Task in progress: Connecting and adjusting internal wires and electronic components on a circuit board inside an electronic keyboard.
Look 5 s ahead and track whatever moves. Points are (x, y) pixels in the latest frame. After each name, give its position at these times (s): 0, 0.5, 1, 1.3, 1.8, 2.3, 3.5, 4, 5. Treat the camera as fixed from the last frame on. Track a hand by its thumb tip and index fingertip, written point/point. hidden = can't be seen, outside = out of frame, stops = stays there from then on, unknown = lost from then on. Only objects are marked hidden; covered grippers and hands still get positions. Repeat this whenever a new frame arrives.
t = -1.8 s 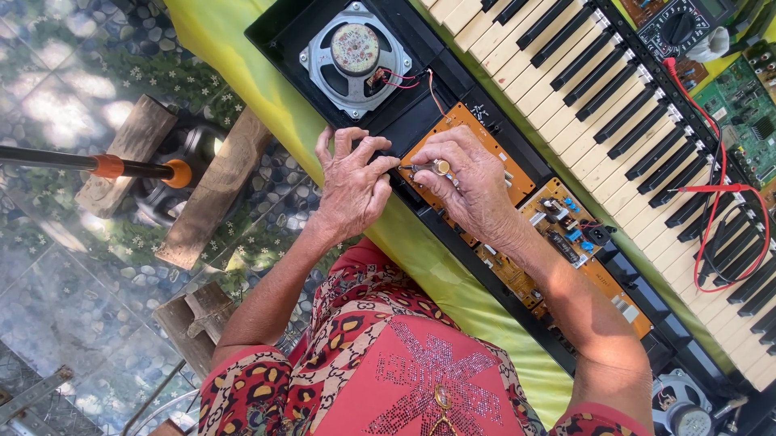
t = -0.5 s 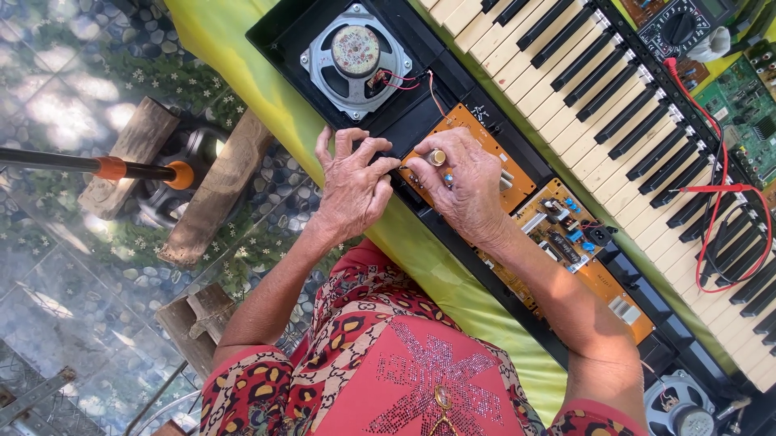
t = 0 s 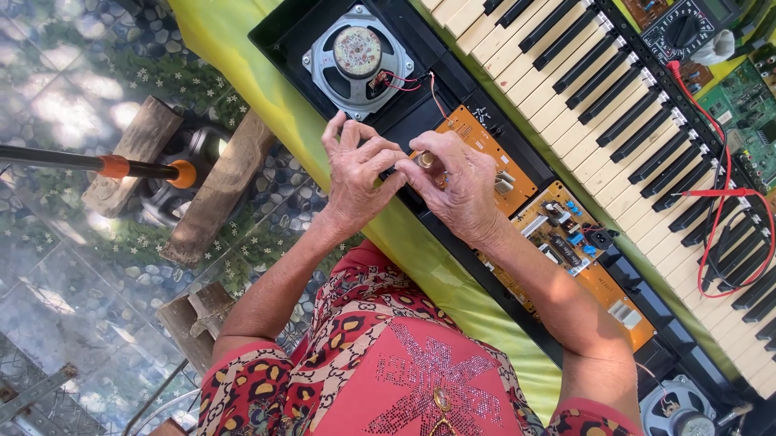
small screwdriver with gold cap: (423, 160) (413, 159) (419, 160) (415, 163) (408, 169) (404, 170) (400, 168) (405, 167) (311, 180)
left hand: (412, 164)/(403, 163) (412, 162)/(401, 164) (415, 166)/(407, 163) (417, 174)/(406, 163) (412, 182)/(398, 168) (408, 180)/(402, 168) (409, 183)/(408, 156) (414, 179)/(406, 165) (301, 191)/(303, 188)
right hand: (400, 162)/(413, 145) (400, 159)/(406, 155) (404, 159)/(414, 153) (398, 152)/(408, 154) (386, 174)/(397, 164) (379, 184)/(380, 167) (379, 178)/(373, 164) (388, 175)/(379, 167) (319, 173)/(310, 183)

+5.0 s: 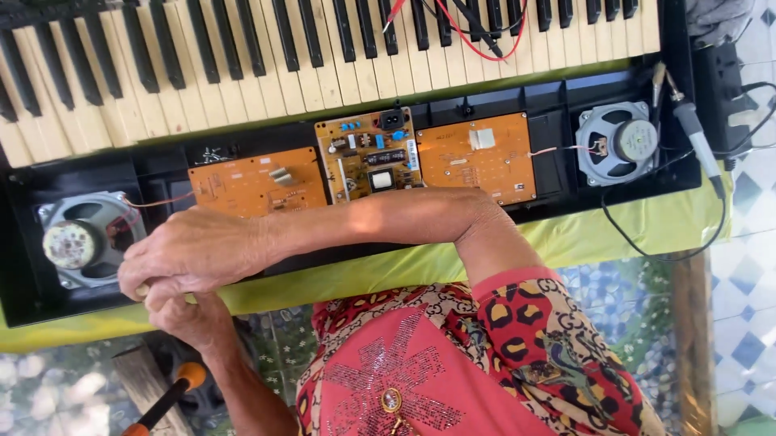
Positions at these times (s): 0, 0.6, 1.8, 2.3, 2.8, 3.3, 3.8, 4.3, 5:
small screwdriver with gold cap: (144, 291) hidden (299, 127) (369, 108) (391, 104) (391, 107) (384, 109) (308, 154) (285, 156)
left hand: (171, 293)/(191, 281) (314, 172)/(315, 164) (225, 229)/(233, 223) (252, 193)/(269, 185) (266, 177)/(277, 168) (277, 172)/(284, 168) (274, 175)/(284, 169) (273, 181)/(281, 177) (267, 169)/(269, 169)
right hand: (149, 280)/(146, 293) (386, 48)/(375, 55) (248, 162)/(250, 168) (301, 126)/(323, 134) (308, 107)/(317, 111) (315, 126)/(316, 129) (319, 137)/(323, 131) (304, 168)/(304, 165) (276, 169)/(268, 177)

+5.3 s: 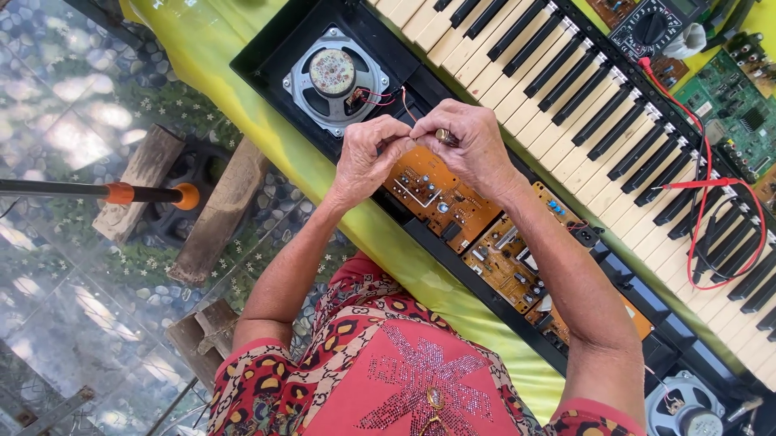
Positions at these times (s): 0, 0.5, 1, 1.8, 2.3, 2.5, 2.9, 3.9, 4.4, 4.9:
small screwdriver with gold cap: (446, 137) (441, 148) (513, 138) (485, 140) (487, 148) (492, 146) (452, 125) (427, 135) (431, 141) (476, 101)
left hand: (413, 134)/(417, 138) (415, 136)/(421, 137) (404, 146)/(406, 146) (396, 152)/(399, 153) (396, 153)/(402, 151) (397, 154)/(403, 150) (395, 154)/(403, 149) (399, 128)/(408, 125) (405, 131)/(409, 133) (402, 123)/(402, 123)
right hand: (416, 134)/(414, 138) (422, 135)/(425, 138) (429, 133)/(437, 138) (414, 138)/(420, 141) (419, 140)/(419, 136) (420, 140)/(421, 137) (444, 123)/(448, 123) (405, 124)/(408, 126) (410, 131)/(416, 131) (444, 106)/(454, 97)

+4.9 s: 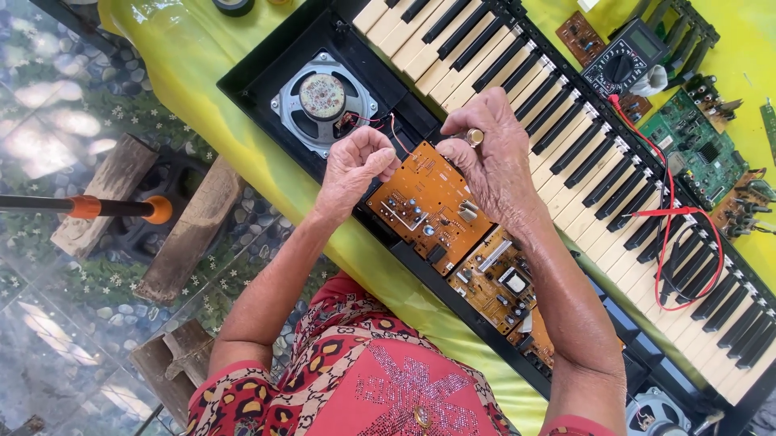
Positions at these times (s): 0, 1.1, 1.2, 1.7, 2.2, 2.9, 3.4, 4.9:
small screwdriver with gold cap: (469, 137) (471, 165) (469, 166) (433, 165) (471, 164) (421, 176) (481, 165) (477, 157)
left hand: (394, 152)/(394, 151) (399, 166)/(400, 165) (399, 165)/(400, 164) (398, 163)/(400, 162) (402, 156)/(405, 156) (399, 149)/(409, 154) (390, 178)/(386, 177) (390, 179)/(391, 175)
right hand: (439, 141)/(448, 132) (444, 163)/(448, 154) (443, 164)/(447, 154) (421, 193)/(426, 180) (449, 151)/(449, 154) (405, 162)/(406, 159) (405, 165)/(413, 170) (404, 159)/(414, 165)

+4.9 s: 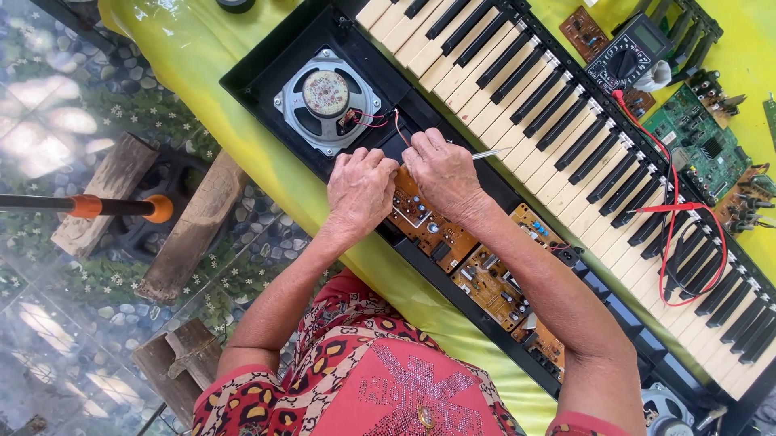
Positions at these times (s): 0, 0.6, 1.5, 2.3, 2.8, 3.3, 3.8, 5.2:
small screwdriver with gold cap: (481, 155) (480, 159) (475, 158) (474, 160) (474, 157) (478, 159) (477, 162) (500, 167)
left hand: (393, 177)/(395, 173) (393, 177)/(393, 173) (393, 176)/(392, 172) (390, 180)/(390, 176) (389, 181)/(387, 177) (388, 181)/(389, 175) (389, 182)/(390, 174) (404, 162)/(409, 162)
right hand: (408, 157)/(418, 163) (403, 163)/(414, 163) (404, 170)/(412, 171) (404, 161)/(412, 162) (402, 161)/(413, 163) (403, 157)/(417, 162) (404, 165)/(413, 163) (465, 163)/(475, 162)

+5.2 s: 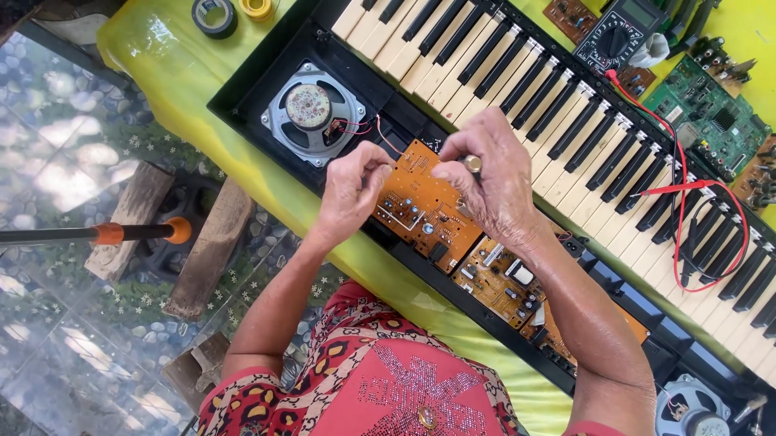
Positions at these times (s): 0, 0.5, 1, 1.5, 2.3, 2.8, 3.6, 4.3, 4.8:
small screwdriver with gold cap: (472, 162) (504, 170) (519, 170) (521, 162) (506, 176) (509, 160) (435, 160) (412, 152) (413, 174)
right hand: (434, 162)/(448, 160) (481, 171)/(495, 167) (503, 164)/(512, 167) (533, 140)/(531, 151) (487, 173)/(496, 170) (509, 140)/(516, 149) (413, 163)/(420, 159) (389, 154)/(402, 153) (387, 161)/(388, 158)

